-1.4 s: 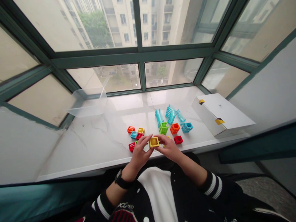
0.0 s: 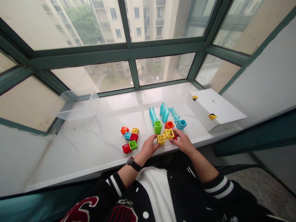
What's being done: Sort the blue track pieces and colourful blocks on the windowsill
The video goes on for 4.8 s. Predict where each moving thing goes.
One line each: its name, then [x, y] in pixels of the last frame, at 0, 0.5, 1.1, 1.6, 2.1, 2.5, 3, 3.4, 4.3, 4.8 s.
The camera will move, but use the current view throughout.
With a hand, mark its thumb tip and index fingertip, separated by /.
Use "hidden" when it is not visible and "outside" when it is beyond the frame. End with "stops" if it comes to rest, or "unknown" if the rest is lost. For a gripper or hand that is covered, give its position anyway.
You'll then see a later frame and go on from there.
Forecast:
yellow cube block: [169, 134] [163, 136] [162, 137] stops
red cube block: [126, 148] [126, 148] [126, 148] [126, 148] [126, 148] [127, 148] [127, 148] [125, 150] [144, 143] [149, 144]
left hand: [159, 145]/[159, 136] [158, 145]/[159, 137] [158, 145]/[159, 136] [158, 145]/[159, 135] [129, 143]/[127, 138] [129, 149]/[129, 142] [129, 150]/[132, 145] [124, 151]/[128, 141] [140, 146]/[138, 137] [147, 153]/[143, 138]
right hand: [170, 139]/[170, 130] [165, 140]/[163, 131] [165, 141]/[162, 132] [165, 141]/[162, 132] [165, 142]/[162, 131] [176, 134]/[173, 125] [175, 134]/[172, 126] [176, 133]/[173, 126] [147, 152]/[146, 136] [152, 148]/[148, 136]

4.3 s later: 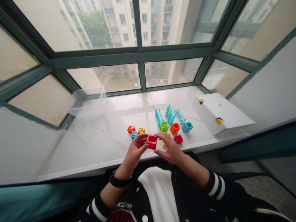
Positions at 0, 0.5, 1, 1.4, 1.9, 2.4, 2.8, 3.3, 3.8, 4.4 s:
red cube block: [152, 142] [157, 143] [160, 140] [173, 136] [189, 135] [181, 136] stops
left hand: [149, 144]/[146, 136] [156, 150]/[152, 136] [161, 147]/[156, 137] [173, 143]/[168, 134] [184, 155]/[180, 138] [179, 152]/[174, 139] [181, 150]/[176, 138] [182, 149]/[178, 141] [153, 150]/[156, 147] [136, 142]/[135, 138]
right hand: [155, 150]/[155, 135] [159, 147]/[157, 134] [159, 146]/[161, 131] [169, 142]/[172, 128] [184, 141]/[188, 130] [178, 141]/[180, 132] [178, 141]/[180, 132] [178, 142]/[180, 133] [177, 141]/[181, 133] [177, 142]/[182, 131]

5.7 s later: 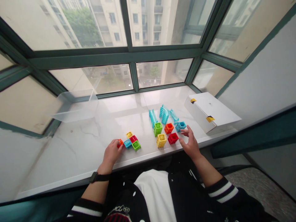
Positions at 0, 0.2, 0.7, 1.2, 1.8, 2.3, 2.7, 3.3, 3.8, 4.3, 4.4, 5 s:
orange cube block: [121, 142] [120, 147] [127, 155] [126, 158] [142, 144] [150, 143] [156, 139] [173, 128] [173, 124] [172, 123] stops
blue cube block: [128, 144] [128, 146] [132, 150] stops
yellow cube block: [129, 135] [128, 137] [126, 144] stops
left hand: [122, 145]/[120, 146] [122, 147]/[122, 145] [128, 156]/[129, 150] [128, 156]/[130, 148] [142, 148]/[139, 137] [150, 147]/[150, 137] [156, 145]/[154, 134] [173, 134]/[172, 123] [175, 132]/[166, 120] [170, 129]/[168, 120] [170, 126]/[170, 120] [169, 119]/[173, 120]
right hand: [179, 138]/[187, 125] [179, 138]/[186, 126] [177, 139]/[181, 127] [177, 138]/[180, 128] [153, 149]/[154, 133] [151, 149]/[151, 139] [156, 145]/[156, 131] [170, 135]/[173, 123] [170, 128]/[174, 119] [169, 128]/[171, 120] stops

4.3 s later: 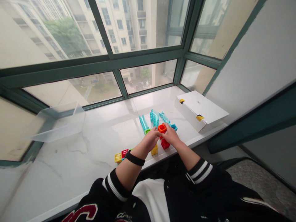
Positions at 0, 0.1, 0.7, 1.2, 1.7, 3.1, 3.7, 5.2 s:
left hand: [161, 135]/[158, 125] [161, 132]/[160, 125] [159, 124]/[163, 125] [146, 125]/[152, 125] [104, 149]/[109, 144] [108, 162]/[111, 156] [106, 164]/[109, 158] [107, 163]/[109, 159]
right hand: [161, 133]/[162, 124] [161, 133]/[162, 124] [161, 134]/[161, 124] [160, 134]/[160, 125] [160, 134]/[162, 121] [151, 144]/[150, 139] [147, 136]/[146, 132] [166, 145]/[163, 141]

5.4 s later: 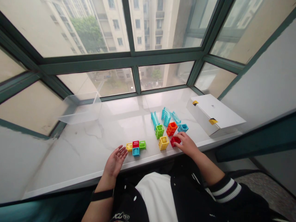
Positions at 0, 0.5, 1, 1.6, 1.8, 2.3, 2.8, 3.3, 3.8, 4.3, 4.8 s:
red cube block: [136, 144] [136, 144] [136, 144] [136, 144] [137, 144] [135, 144] [134, 142] [134, 139] [134, 137] [132, 136] [139, 139]
green cube block: [142, 145] [142, 145] [142, 145] [142, 145] [142, 145] [142, 143] [140, 140] [142, 139] [144, 140] [137, 138] [137, 138]
left hand: [119, 150]/[122, 146] [126, 152]/[123, 147] [129, 154]/[131, 145] [134, 150]/[134, 142] [140, 149]/[138, 140] [136, 147]/[136, 141] [135, 143]/[134, 138] [139, 141]/[139, 136] [139, 140]/[141, 136] [132, 135]/[133, 132] [134, 135]/[138, 133]
right hand: [175, 142]/[173, 138] [177, 138]/[175, 135] [183, 136]/[181, 132] [183, 137]/[180, 134] [183, 137]/[180, 134] [184, 138]/[180, 135] [184, 138]/[181, 135] [186, 138]/[182, 136] [186, 138]/[182, 136] [186, 138]/[182, 135] [176, 137]/[172, 135]

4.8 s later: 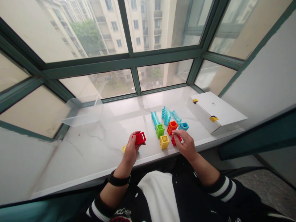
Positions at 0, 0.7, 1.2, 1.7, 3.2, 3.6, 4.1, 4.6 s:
red cube block: [140, 139] [157, 141] [181, 137] [181, 135] [178, 136] stops
left hand: [135, 135]/[139, 133] [159, 145]/[154, 135] [184, 147]/[177, 131] [182, 147]/[175, 137] [183, 146]/[178, 135] [184, 147]/[178, 135] [184, 148]/[177, 135] [173, 153]/[175, 145]
right hand: [175, 136]/[171, 133] [158, 146]/[157, 133] [178, 143]/[181, 129] [179, 141]/[182, 130] [176, 141]/[177, 131] [176, 141]/[177, 131] [178, 140]/[177, 132] [180, 141]/[179, 129]

